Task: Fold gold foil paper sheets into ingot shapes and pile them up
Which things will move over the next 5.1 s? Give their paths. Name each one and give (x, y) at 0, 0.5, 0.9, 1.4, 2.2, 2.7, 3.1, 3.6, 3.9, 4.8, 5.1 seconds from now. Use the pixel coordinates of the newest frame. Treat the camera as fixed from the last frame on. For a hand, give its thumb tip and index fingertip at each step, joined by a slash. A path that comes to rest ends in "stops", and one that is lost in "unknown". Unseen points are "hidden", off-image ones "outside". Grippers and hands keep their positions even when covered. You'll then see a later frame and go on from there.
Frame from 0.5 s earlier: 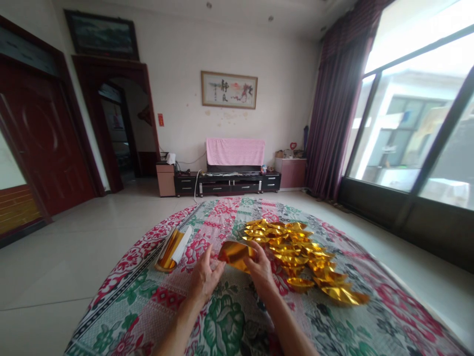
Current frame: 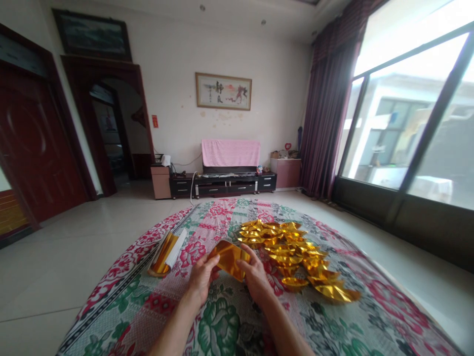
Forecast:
left hand: (221, 255)/(219, 252) (223, 248)/(222, 247) (219, 252)/(216, 243) (219, 259)/(228, 256) (228, 277)/(230, 274) (225, 261)/(226, 266) (225, 259)/(223, 260) (225, 256)/(223, 259) (220, 255)/(223, 256) (215, 259)/(222, 263) (215, 259)/(222, 262)
right hand: (238, 258)/(241, 243) (244, 254)/(245, 244) (243, 257)/(248, 244) (245, 265)/(245, 250) (240, 279)/(235, 276) (241, 262)/(240, 271) (242, 261)/(243, 265) stops

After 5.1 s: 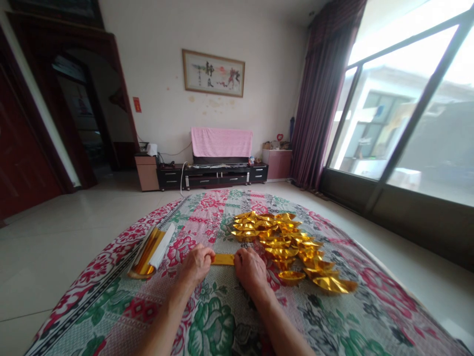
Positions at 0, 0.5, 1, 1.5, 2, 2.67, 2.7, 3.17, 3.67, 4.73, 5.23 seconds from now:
gold foil paper sheet: (224, 259) (224, 259) (224, 259) (223, 260) (223, 259) (223, 261) (224, 261) (226, 260) (211, 267) hidden hidden
left hand: (207, 255)/(214, 258) (207, 255)/(213, 257) (207, 255)/(213, 257) (207, 256)/(213, 258) (205, 255)/(210, 252) (206, 255)/(211, 258) (206, 255)/(212, 258) (206, 256)/(212, 258) (247, 256)/(249, 249) unknown
right hand: (239, 254)/(238, 259) (240, 255)/(239, 257) (240, 256)/(240, 249) (240, 255)/(239, 255) (240, 256)/(241, 254) (242, 256)/(240, 257) (242, 256)/(240, 258) (244, 255)/(240, 254) (278, 339)/(274, 335) unknown

